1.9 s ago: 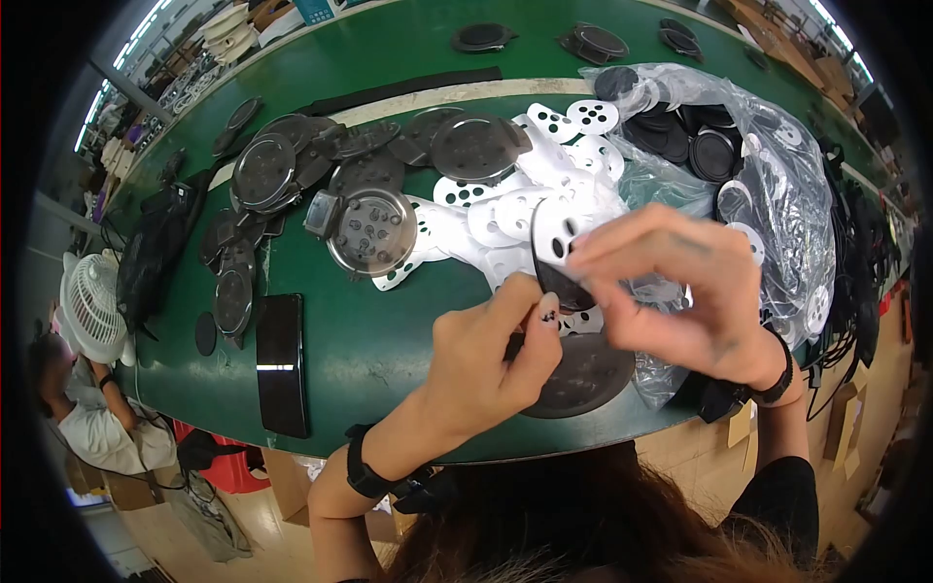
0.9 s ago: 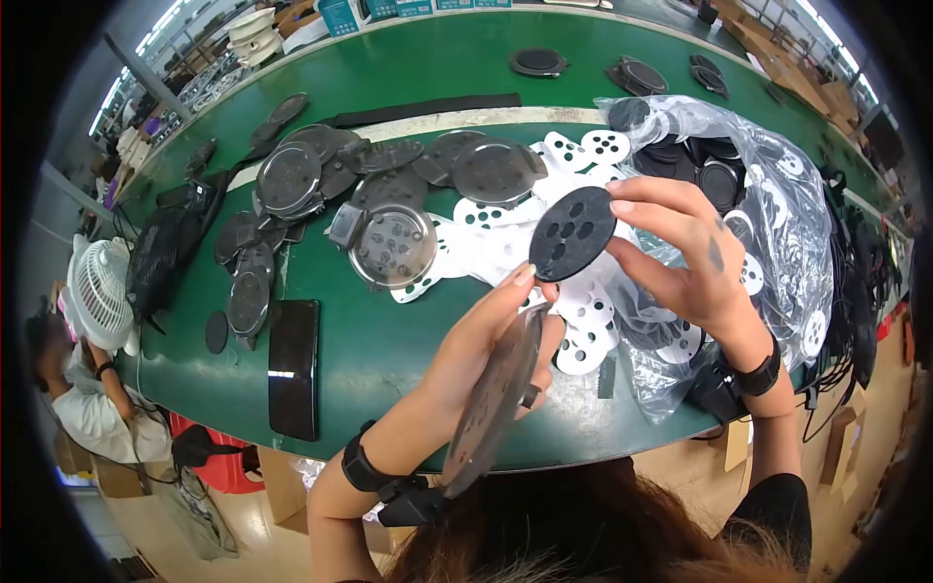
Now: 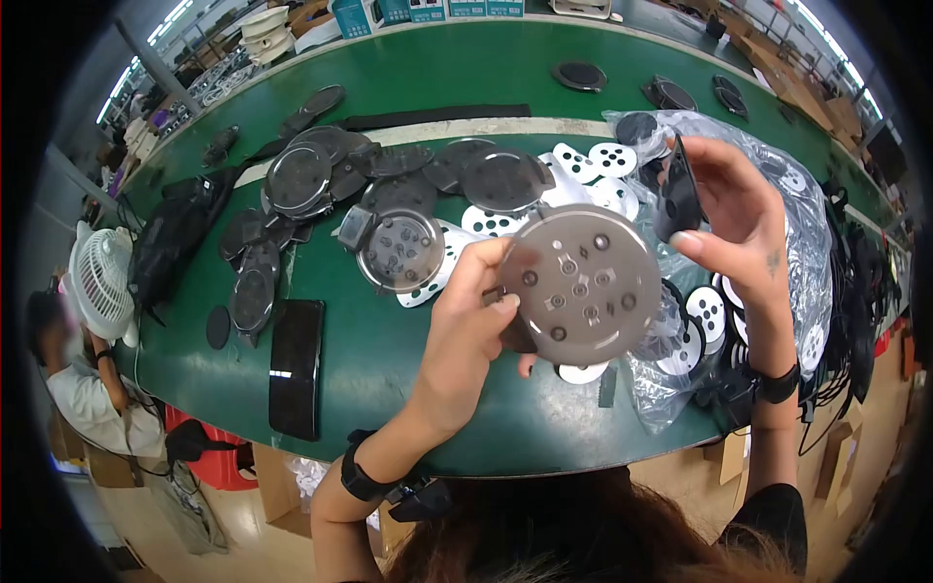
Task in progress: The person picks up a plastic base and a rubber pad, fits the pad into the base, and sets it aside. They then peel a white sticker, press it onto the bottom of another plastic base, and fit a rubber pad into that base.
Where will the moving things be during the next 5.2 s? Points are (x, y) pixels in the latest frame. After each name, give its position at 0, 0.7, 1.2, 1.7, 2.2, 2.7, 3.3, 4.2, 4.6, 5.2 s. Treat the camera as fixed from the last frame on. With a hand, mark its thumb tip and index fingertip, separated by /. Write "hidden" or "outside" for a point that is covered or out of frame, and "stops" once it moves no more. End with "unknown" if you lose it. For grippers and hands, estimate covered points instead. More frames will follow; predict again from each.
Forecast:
smoky translucent plastic base: (579, 284) (581, 266) (575, 269) (590, 249) (596, 100) (622, 57) stops
round black rubber pad: (678, 191) (617, 229) (598, 247) (600, 252) (603, 96) (625, 55) stops
smoky translucent plastic base: (398, 249) (398, 249) (398, 249) (398, 249) (398, 249) (398, 249) (398, 249) (440, 248) (504, 408) (539, 404)
round black rubber pad: hidden hidden hidden hidden hidden hidden (663, 158) (633, 225) (603, 284) (571, 258)
white perforated sticker backing: hidden hidden hidden hidden hidden hidden (663, 158) (633, 225) (603, 284) (577, 258)
left hand: (509, 289)/(529, 246) (558, 328)/(558, 254) (570, 329)/(566, 249) (558, 310)/(537, 226) (537, 289)/(501, 220) (547, 310)/(551, 271) (487, 271)/(489, 229) (391, 219)/(394, 178) (565, 306)/(564, 334) (557, 324)/(562, 299)
right hand: (671, 239)/(678, 143) (642, 243)/(633, 205) (620, 265)/(620, 235) (594, 296)/(621, 188) (640, 118)/(634, 141) (689, 207)/(692, 181) (692, 158)/(690, 155) (678, 222)/(654, 204) (636, 260)/(614, 223) (596, 324)/(602, 284)

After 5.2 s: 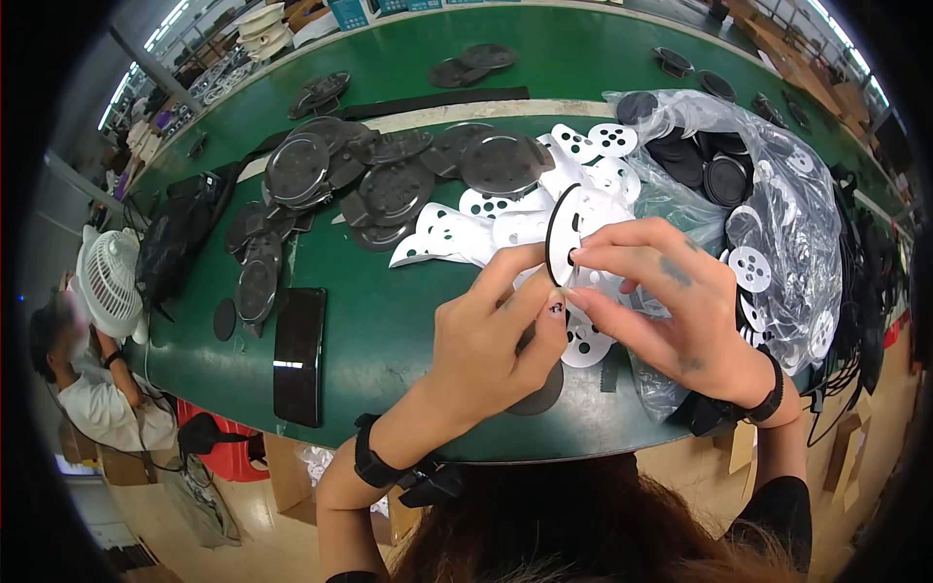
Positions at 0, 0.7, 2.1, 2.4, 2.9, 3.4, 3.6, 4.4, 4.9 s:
smoky translucent plastic base: (536, 388) (542, 376) (517, 385) (511, 389) (504, 393) (529, 423) (546, 429) (485, 335) (487, 349)
round black rubber pad: (563, 236) (553, 243) (540, 238) (569, 233) (568, 226) (602, 255) (636, 202) (575, 277) (592, 306)
white perforated sticker backing: (569, 236) hidden (549, 238) (618, 184) hidden hidden hidden hidden hidden
left hand: (551, 305)/(556, 279) (546, 304)/(558, 258) (546, 286)/(539, 279) (547, 280)/(539, 294) (532, 276)/(536, 301) (577, 321)/(594, 327) (606, 360)/(620, 360) (452, 237)/(503, 242) (453, 245)/(516, 252)
right hand: (590, 304)/(593, 262) (588, 297)/(587, 268) (593, 288)/(585, 269) (664, 184)/(650, 183) (662, 180)/(641, 111) (593, 348)/(611, 182) (646, 257)/(622, 134) (610, 339)/(587, 202) (615, 304)/(585, 280)

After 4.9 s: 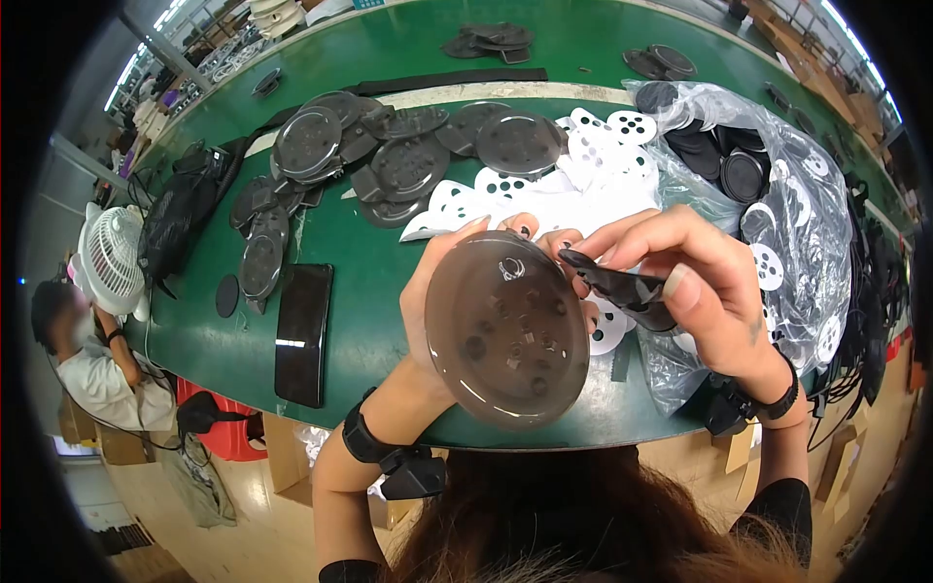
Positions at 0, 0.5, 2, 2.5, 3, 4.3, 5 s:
smoky translucent plastic base: (506, 329) (503, 314) (566, 340) (562, 344) (556, 329) (616, 278) (620, 295)
round black rubber pad: (620, 289) (643, 244) (570, 310) (570, 325) (565, 319) (624, 293) (625, 301)
left hand: (473, 219)/(540, 229) (381, 254)/(565, 225) (540, 248)/(636, 309) (530, 243)/(616, 289) (501, 222)/(588, 268) (608, 315)/(607, 284) (559, 325)/(531, 340)
right hand: (644, 288)/(612, 262) (693, 219)/(633, 224) (632, 342)/(579, 322) (611, 387)/(574, 350) (599, 436)/(557, 366) (646, 247)/(643, 225) (676, 313)/(718, 313)

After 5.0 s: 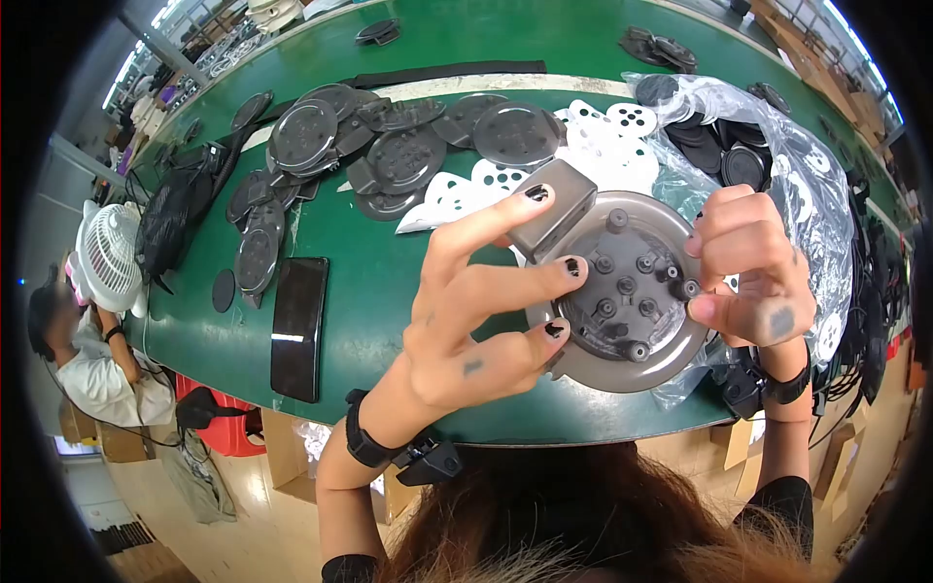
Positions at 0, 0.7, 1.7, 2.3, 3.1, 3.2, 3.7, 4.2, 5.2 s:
smoky translucent plastic base: (618, 289) (625, 269) (613, 310) (620, 316) (637, 353) (641, 359) (642, 367) (615, 277) (629, 55)
round black rubber pad: (624, 294) (631, 285) hidden hidden (642, 353) (646, 359) (646, 367) (617, 297) (629, 50)
left hand: (555, 319)/(527, 335) (555, 310)/(547, 282) (584, 331)/(567, 326) (588, 333)/(571, 323) (579, 384)/(587, 382) (579, 389)/(590, 398) (573, 401)/(591, 405) (567, 310)/(527, 261) (544, 243)/(507, 170)
right hand: (676, 307)/(719, 309) (669, 268)/(708, 240) (620, 319)/(618, 283) (629, 342)/(641, 286) (670, 412)/(670, 395) (679, 436)/(666, 413) (666, 425)/(667, 418) (657, 269)/(654, 190) (657, 64)/(643, 80)

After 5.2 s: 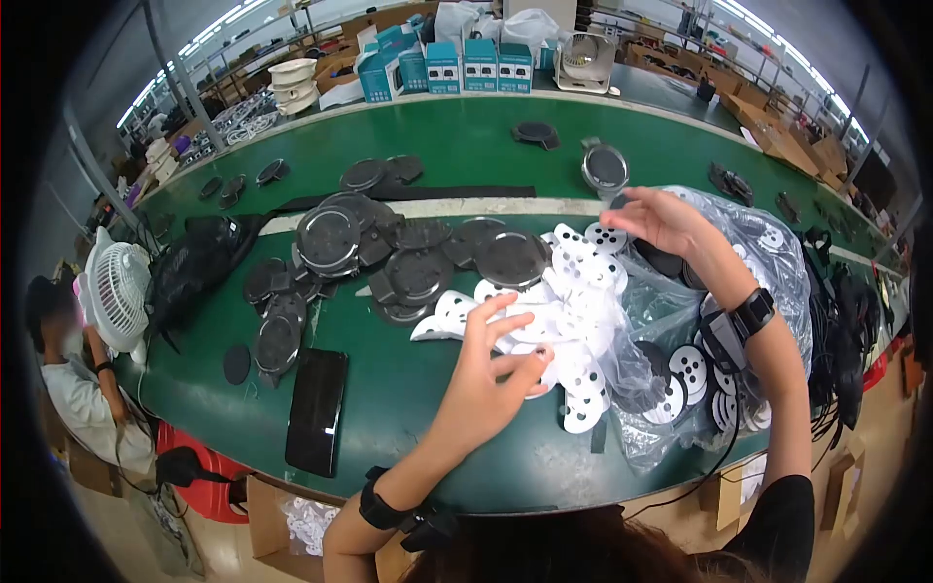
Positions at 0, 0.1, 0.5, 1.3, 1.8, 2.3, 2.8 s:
smoky translucent plastic base: (605, 171) (637, 132) stops
round black rubber pad: (605, 166) (636, 129) stops
smoky translucent plastic base: (535, 134) (535, 134) (536, 133) (482, 161) (520, 286) (556, 340) (529, 467)
left hand: (537, 352)/(510, 297) (541, 359)/(517, 302) (537, 364)/(528, 319) (504, 325)/(499, 289) (490, 315)/(505, 299) (511, 340)/(524, 303) (559, 392)/(579, 387)
right hand: (627, 189)/(615, 202) (606, 179)/(597, 188) (534, 151)/(533, 126) (492, 142)/(484, 129) (674, 257)/(669, 243) (689, 361)/(696, 342) (715, 277)/(717, 269)

